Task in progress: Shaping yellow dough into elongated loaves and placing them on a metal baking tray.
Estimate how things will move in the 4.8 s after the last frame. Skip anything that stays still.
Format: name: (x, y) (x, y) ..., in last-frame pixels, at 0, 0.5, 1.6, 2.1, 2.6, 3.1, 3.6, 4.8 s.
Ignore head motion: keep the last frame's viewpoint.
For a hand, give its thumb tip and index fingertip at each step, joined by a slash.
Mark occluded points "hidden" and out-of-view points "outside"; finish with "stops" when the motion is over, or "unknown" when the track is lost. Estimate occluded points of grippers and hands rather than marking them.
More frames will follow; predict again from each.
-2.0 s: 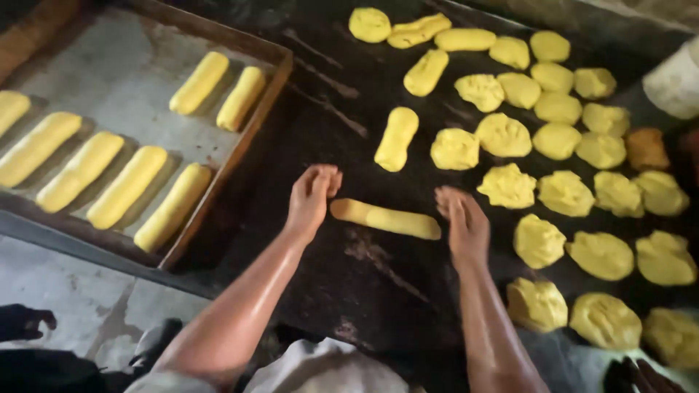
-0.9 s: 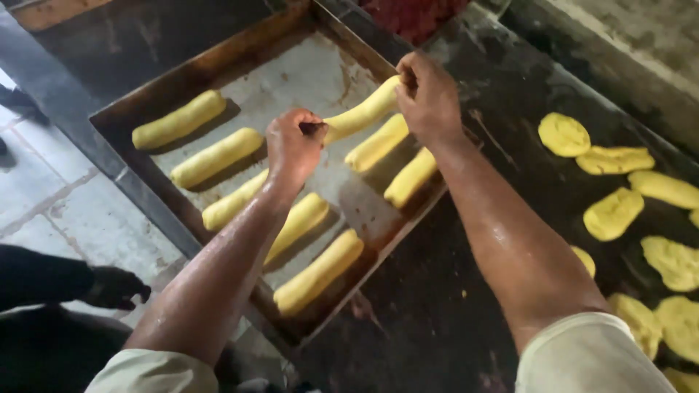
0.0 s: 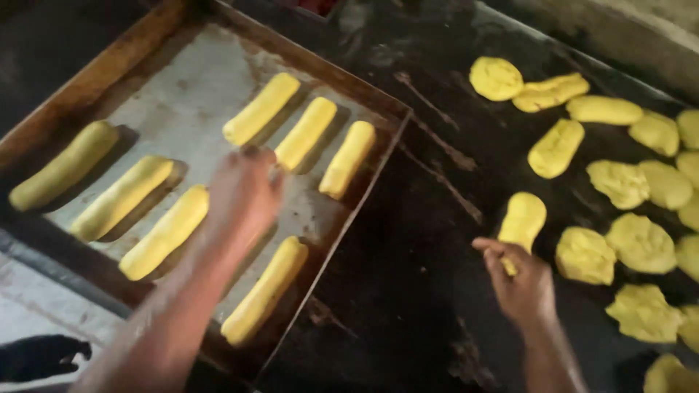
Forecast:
yellow dough piece: (496, 77) (496, 77) outside outside (494, 392) (491, 389) (491, 375) (479, 361)
left hand: (283, 177)/(279, 175) (399, 339)/(391, 309) (401, 352)/(395, 332) outside/(497, 366) (524, 364)/(517, 320) outside outside/(518, 378) (515, 341)/(488, 301)
right hand: (486, 250)/(480, 240) (490, 98)/(519, 58) outside/(486, 392) (449, 357)/(477, 320) (528, 371)/(551, 336) outside outside/(506, 389) (525, 341)/(549, 306)

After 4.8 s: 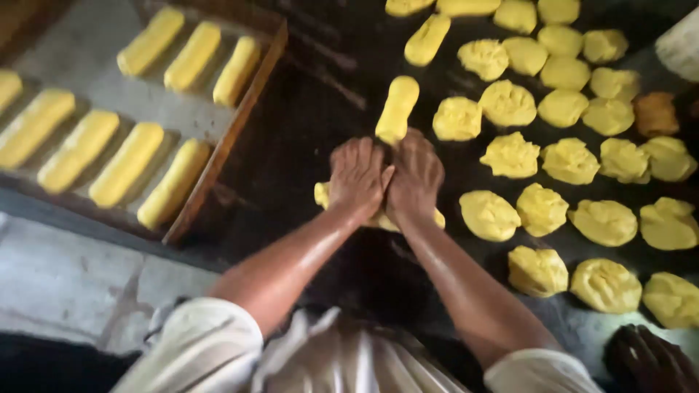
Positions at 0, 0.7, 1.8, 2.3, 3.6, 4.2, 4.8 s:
yellow dough piece: (379, 210) (385, 223) (389, 216) (372, 217) (357, 206) (361, 213) (381, 195)
left hand: (390, 175)/(370, 155) (348, 213)/(338, 201) (381, 160)/(383, 139) (373, 185)/(375, 184) (378, 169)/(368, 141) (364, 220)/(361, 195) (392, 169)/(379, 141)
right hand: (393, 169)/(403, 136) (425, 224)/(440, 222) (411, 147)/(411, 131) (391, 185)/(390, 178) (384, 185)/(384, 153) (373, 223)/(381, 193) (386, 171)/(392, 140)

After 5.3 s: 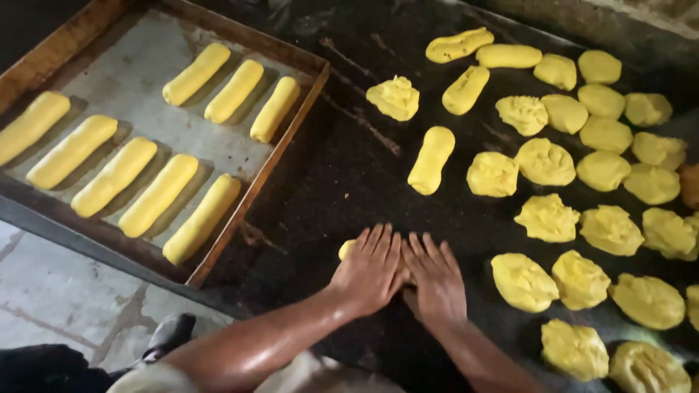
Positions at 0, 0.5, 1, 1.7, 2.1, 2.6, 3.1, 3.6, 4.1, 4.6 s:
yellow dough piece: (391, 260) (402, 230) (409, 231) (397, 220) (246, 68) (177, 49) (168, 56) stops
yellow dough piece: (545, 162) (545, 162) (545, 162) (545, 162) (545, 162) (545, 162) (545, 162) (545, 162) (554, 133) (647, 121)
left hand: (410, 273)/(398, 231) (409, 245)/(399, 215) (371, 181)/(389, 166) (357, 238)/(365, 223) (207, 91)/(202, 79) (142, 69)/(140, 62) (260, 128)/(252, 127) (345, 231)/(331, 199) (353, 236)/(337, 206) (354, 247)/(335, 219)
right hand: (409, 280)/(409, 238) (416, 261)/(414, 217) (482, 187)/(459, 170) (413, 203)/(421, 190) (258, 41)/(258, 26) (200, 24)/(191, 11) (332, 196)/(330, 195) (420, 235)/(417, 217) (527, 131)/(531, 119) outside/(686, 107)

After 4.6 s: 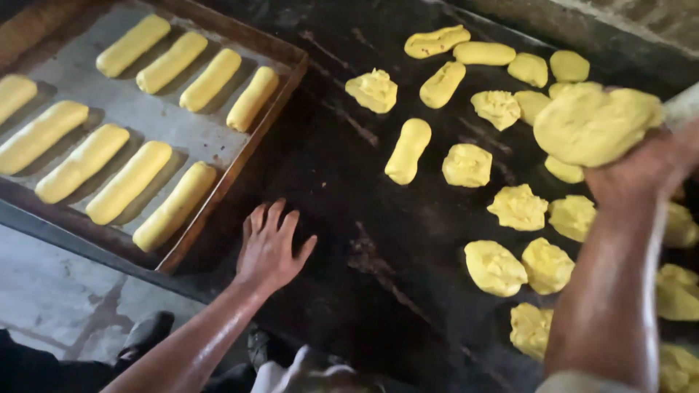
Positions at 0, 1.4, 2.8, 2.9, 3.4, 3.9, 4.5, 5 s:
yellow dough piece: (596, 124) (378, 272) (391, 214) (383, 213) (374, 251) (370, 246) (372, 251) (363, 264)
left hand: (312, 241)/(293, 212) (399, 238)/(390, 209) (372, 238)/(392, 209) (369, 274)/(377, 231) (389, 207)/(391, 194) (368, 220)/(374, 184) (327, 251)/(319, 240) (294, 233)/(287, 226)
right hand: outside/(628, 111) (393, 234)/(402, 207) (405, 238)/(403, 221) (395, 267)/(392, 240) (401, 215)/(399, 190) (373, 242)/(387, 192) (413, 267)/(429, 264) (432, 265)/(439, 260)

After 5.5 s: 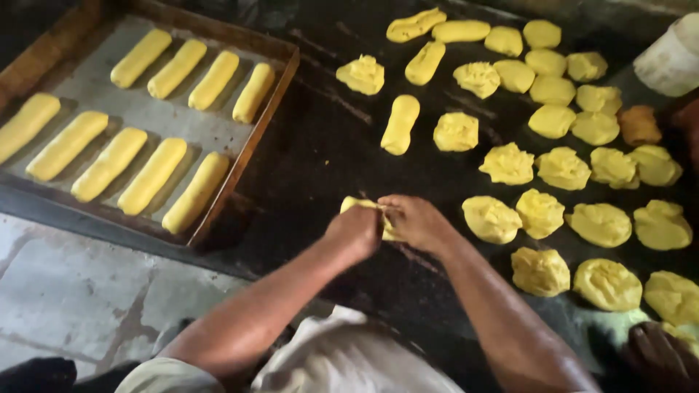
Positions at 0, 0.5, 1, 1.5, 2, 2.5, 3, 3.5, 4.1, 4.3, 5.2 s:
yellow dough piece: (379, 218) (375, 228) (371, 231) (373, 206) (370, 216) (370, 211) (374, 222) (375, 211) (374, 182) (376, 193) (370, 204)
left hand: (378, 217)/(377, 209) (371, 184)/(375, 168) (369, 289)/(366, 244) (368, 278)/(363, 228) (386, 178)/(374, 158) (377, 193)/(371, 190) (383, 249)/(376, 218) (398, 225)/(377, 203) (391, 186)/(381, 171) (379, 218)/(372, 193) (315, 206)/(330, 179)
right hand: (392, 206)/(382, 197) (388, 188)/(388, 179) (377, 286)/(375, 251) (370, 279)/(374, 232) (390, 197)/(391, 179) (379, 200)/(381, 183) (384, 247)/(385, 216) (392, 224)/(389, 191) (392, 197)/(386, 163) (388, 225)/(384, 191) (416, 209)/(422, 201)

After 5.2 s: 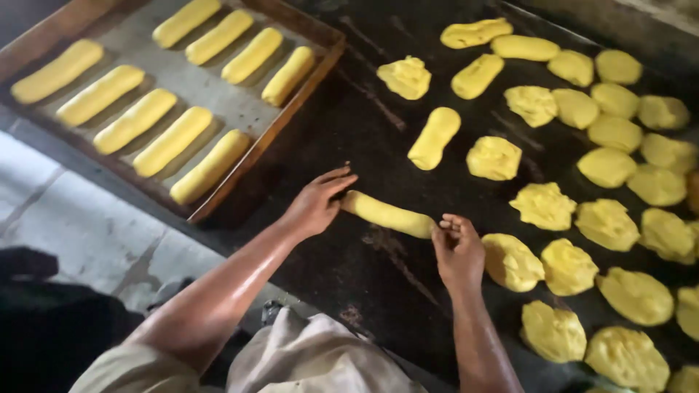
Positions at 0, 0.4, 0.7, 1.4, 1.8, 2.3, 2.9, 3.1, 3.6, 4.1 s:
yellow dough loaf: (220, 36) (220, 36) (220, 36) (220, 36) (220, 36) (222, 28) (223, 14) (223, 27) stops
yellow dough piece: (187, 20) (187, 20) (187, 20) (187, 20) outside outside stops
yellow dough piece: (389, 215) (352, 182) (217, 15) outside outside stops
yellow dough loaf: (252, 56) (252, 56) (252, 56) (252, 56) (252, 56) (252, 56) (252, 56) (250, 43) (253, 37) (253, 37)
yellow dough loaf: (288, 75) (288, 75) (288, 75) (288, 75) (288, 75) (288, 75) (288, 75) (288, 75) (288, 75) (288, 54)
left hand: (332, 200)/(353, 176) (337, 212)/(343, 198) (227, 70)/(228, 60) (144, 25)/(147, 21) (180, 31)/(183, 20) (187, 42)/(194, 18) (195, 40)/(198, 15) (229, 63)/(240, 53) (251, 84)/(266, 61) (260, 80)/(269, 69)
right hand: (436, 225)/(444, 217) (400, 163)/(405, 148) (290, 15)/outside outside outside outside outside (260, 26)/(261, 5) (293, 32)/(291, 12) (299, 43)/(295, 20)

